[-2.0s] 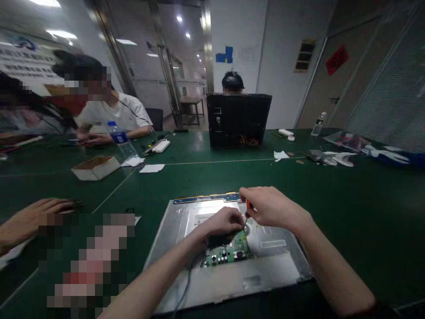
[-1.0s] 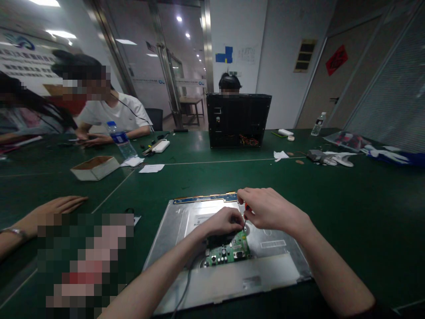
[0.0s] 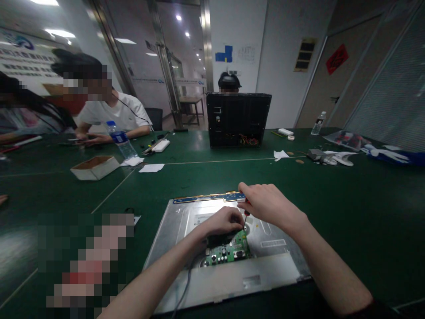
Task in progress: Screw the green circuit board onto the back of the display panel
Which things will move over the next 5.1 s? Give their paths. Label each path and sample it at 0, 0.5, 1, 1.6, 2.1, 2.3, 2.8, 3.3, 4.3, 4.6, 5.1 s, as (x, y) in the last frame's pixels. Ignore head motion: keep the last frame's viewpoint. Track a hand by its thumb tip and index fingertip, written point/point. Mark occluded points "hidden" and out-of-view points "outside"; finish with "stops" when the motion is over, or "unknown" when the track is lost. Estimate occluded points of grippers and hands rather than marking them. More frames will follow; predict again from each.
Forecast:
right hand: (196, 205)/(196, 199) (199, 207)/(194, 201) (198, 208)/(197, 203) (200, 212)/(198, 208) (197, 209)/(195, 205) (202, 212)/(195, 205) (195, 201)/(198, 199) (201, 212)/(197, 205) (194, 208)/(199, 202) (196, 205)/(200, 204) (195, 209)/(199, 203)

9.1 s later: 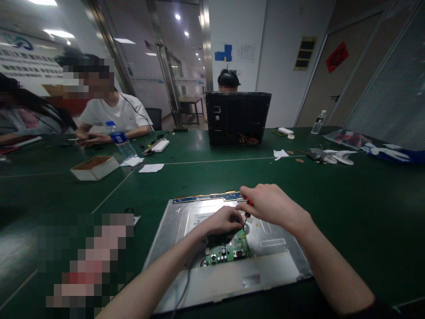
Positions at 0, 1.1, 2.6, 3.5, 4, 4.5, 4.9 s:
right hand: (192, 206)/(199, 204) (199, 213)/(195, 205) (196, 213)/(195, 204) (197, 209)/(196, 205) (193, 208)/(199, 204) (194, 211)/(197, 203) (198, 212)/(195, 205)

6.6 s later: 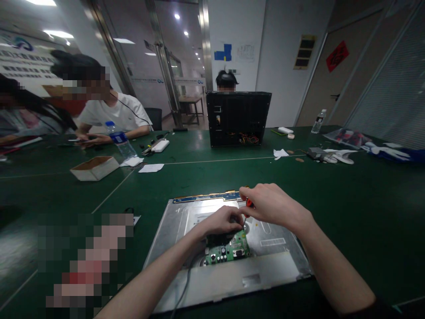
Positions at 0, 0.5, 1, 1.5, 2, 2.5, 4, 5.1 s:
orange and black screwdriver: (248, 208) (248, 208) (248, 209) (242, 206) (237, 204) (241, 207) (240, 204) (241, 203)

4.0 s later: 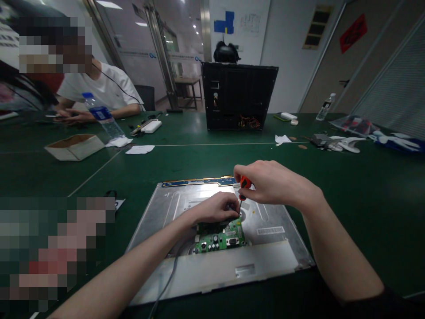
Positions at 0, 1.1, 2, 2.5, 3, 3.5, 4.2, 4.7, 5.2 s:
right hand: (196, 192)/(193, 186) (191, 194)/(195, 186) (196, 193)/(193, 187) (192, 192)/(194, 187) (196, 193)/(191, 187) (196, 193)/(193, 187) (195, 193)/(196, 185) (194, 193)/(195, 185) (200, 187)/(201, 179)

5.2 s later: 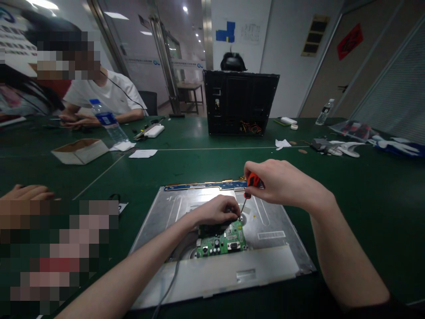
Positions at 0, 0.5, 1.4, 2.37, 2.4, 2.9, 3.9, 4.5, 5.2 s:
orange and black screwdriver: (249, 191) (261, 185) (265, 187) (259, 212) (258, 212) (249, 213) (247, 219) (247, 222) (248, 234)
left hand: (189, 220)/(191, 221) (170, 195)/(170, 197) (188, 249)/(196, 248) (191, 276)/(200, 266) (192, 278)/(200, 266) (194, 277)/(200, 260) (192, 279)/(200, 258) stops
right hand: (200, 191)/(202, 183) (211, 186)/(214, 179) (211, 188)/(214, 179) (212, 216)/(211, 209) (211, 218)/(209, 211) (206, 217)/(206, 211) (204, 225)/(203, 217) (204, 227)/(205, 223) (198, 243)/(204, 238)

